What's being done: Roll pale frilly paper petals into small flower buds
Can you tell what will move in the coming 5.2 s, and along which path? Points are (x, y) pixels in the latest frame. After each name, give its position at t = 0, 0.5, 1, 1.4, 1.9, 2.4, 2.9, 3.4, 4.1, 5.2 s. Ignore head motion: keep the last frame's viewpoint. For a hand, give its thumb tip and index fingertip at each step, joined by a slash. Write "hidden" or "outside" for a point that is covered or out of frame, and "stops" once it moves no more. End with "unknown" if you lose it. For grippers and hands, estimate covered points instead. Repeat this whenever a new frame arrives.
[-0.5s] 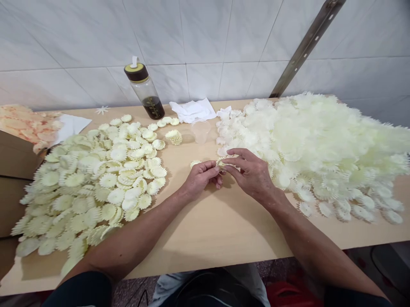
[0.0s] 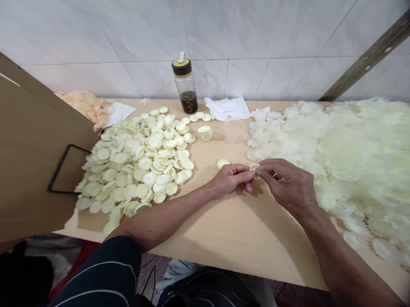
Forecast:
right hand: (259, 169)/(257, 171) (256, 170)/(253, 169) (259, 167)/(255, 169) (259, 166)/(257, 170) (256, 170)/(253, 170) (258, 166)/(257, 171) (255, 170)/(253, 170) (259, 166)/(257, 172) (293, 150)/(288, 157) (288, 162)/(278, 156)

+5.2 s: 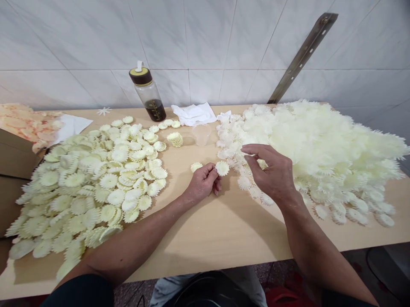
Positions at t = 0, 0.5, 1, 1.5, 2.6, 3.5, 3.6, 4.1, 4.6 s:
pale yellow layered flower bud: (222, 168) (220, 172) (223, 171) (223, 171) (209, 176) stops
thin white frilly petal: (243, 153) (222, 168) (235, 157) (230, 164) (224, 168) stops
right hand: (247, 157)/(238, 153) (224, 170)/(222, 170) (240, 157)/(237, 160) (233, 163)/(234, 159) (226, 167)/(226, 165) (227, 168)/(230, 176) (224, 168)/(228, 176) (226, 168)/(228, 177) (226, 169)/(224, 172)

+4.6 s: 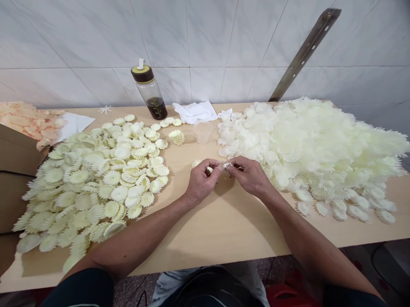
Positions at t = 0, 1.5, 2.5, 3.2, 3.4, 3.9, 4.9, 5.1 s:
right hand: (227, 166)/(225, 169) (227, 163)/(228, 157) (228, 162)/(229, 167) (230, 162)/(231, 166) (236, 155)/(237, 160) (247, 151)/(245, 156) (229, 167)/(233, 172) (232, 164)/(235, 172)

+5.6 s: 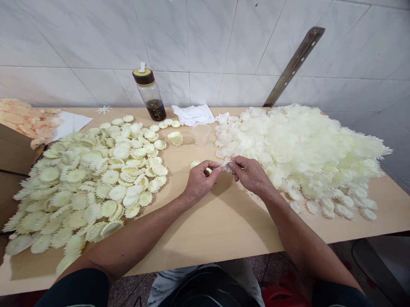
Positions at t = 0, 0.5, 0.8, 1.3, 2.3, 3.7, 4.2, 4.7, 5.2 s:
pale yellow layered flower bud: (208, 171) (208, 171) (207, 169) (207, 169) (203, 166) (212, 176) (216, 177) (211, 173) (210, 173)
thin white frilly petal: (225, 165) (224, 165) (224, 165) (223, 167) (223, 163) (230, 173) (228, 167) stops
left hand: (223, 168)/(220, 169) (223, 167)/(219, 171) (224, 165)/(220, 170) (224, 165)/(220, 171) (220, 162)/(217, 166) (229, 173)/(226, 176) (225, 165)/(223, 173) (227, 173)/(225, 177) (228, 171)/(225, 174)
right hand: (229, 164)/(233, 174) (226, 165)/(227, 167) (225, 165)/(227, 162) (223, 166)/(224, 167) (243, 154)/(241, 158) (231, 175)/(230, 170) (237, 168)/(234, 166) (232, 168)/(230, 164) (246, 158)/(248, 154)

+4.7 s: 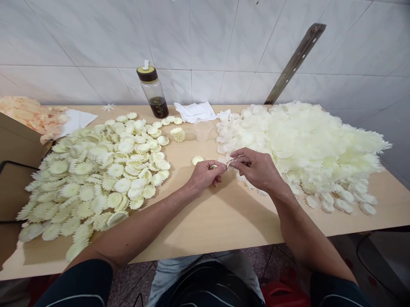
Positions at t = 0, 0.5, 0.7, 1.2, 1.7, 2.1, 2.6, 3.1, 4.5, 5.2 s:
pale yellow layered flower bud: (212, 167) (211, 167) (223, 174) (214, 159) (220, 161) (221, 165) (222, 168) (221, 164) (221, 165) (225, 163)
left hand: (228, 167)/(225, 171) (228, 165)/(225, 168) (236, 176)/(231, 166) (221, 151)/(218, 152) (222, 158)/(220, 158) (223, 163)/(221, 160) (221, 164)/(223, 163) (219, 160)/(223, 163) (223, 160)/(223, 167) (224, 160)/(221, 169)
right hand: (232, 162)/(231, 159) (246, 152)/(248, 149) (250, 154)/(251, 155) (237, 154)/(233, 154) (233, 160)/(231, 158) (218, 166)/(221, 165) (223, 164)/(222, 168) (222, 161)/(222, 166) (223, 160)/(221, 163) (247, 142)/(245, 152)

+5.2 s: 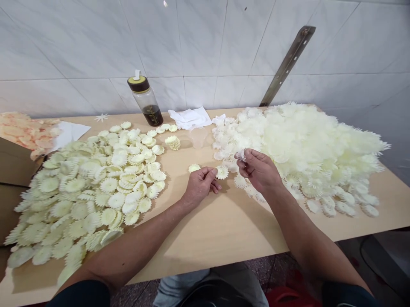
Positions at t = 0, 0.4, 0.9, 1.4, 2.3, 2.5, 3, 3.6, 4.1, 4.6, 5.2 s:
thin white frilly petal: (241, 155) (239, 159) (221, 170) (218, 171) hidden hidden hidden hidden hidden hidden hidden
thin white frilly petal: hidden hidden hidden hidden (241, 158) (238, 161) (223, 169) (219, 170) (221, 168) hidden hidden
right hand: (242, 151)/(242, 160) (243, 157)/(241, 161) (226, 170)/(222, 168) (220, 171)/(220, 170) (240, 155)/(240, 162) (241, 159)/(240, 165) (230, 169)/(228, 168) (222, 169)/(219, 171) (224, 167)/(222, 173) (241, 154)/(244, 161) (253, 157)/(250, 156)

